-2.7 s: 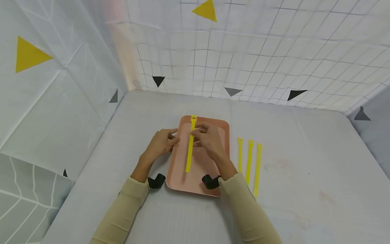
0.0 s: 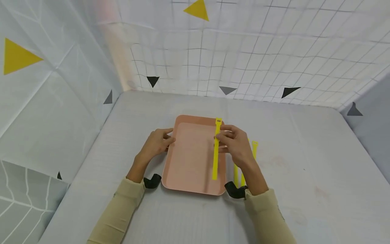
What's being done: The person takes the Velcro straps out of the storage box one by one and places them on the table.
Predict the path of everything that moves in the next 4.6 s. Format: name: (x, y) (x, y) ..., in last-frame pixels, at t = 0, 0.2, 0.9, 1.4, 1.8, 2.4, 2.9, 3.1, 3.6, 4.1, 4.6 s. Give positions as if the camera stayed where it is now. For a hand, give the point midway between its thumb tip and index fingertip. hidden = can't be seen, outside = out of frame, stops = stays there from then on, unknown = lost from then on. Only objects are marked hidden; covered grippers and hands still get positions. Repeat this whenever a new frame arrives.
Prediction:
yellow Velcro strap: (216, 149) (219, 150) (227, 153) (234, 155) (240, 158) (250, 162) (253, 166) (254, 167) (256, 167) (260, 168) (262, 169)
right hand: (222, 132) (224, 132) (232, 136) (239, 138) (245, 141) (255, 144) (259, 148) (260, 149) (262, 150) (267, 153) (266, 156)

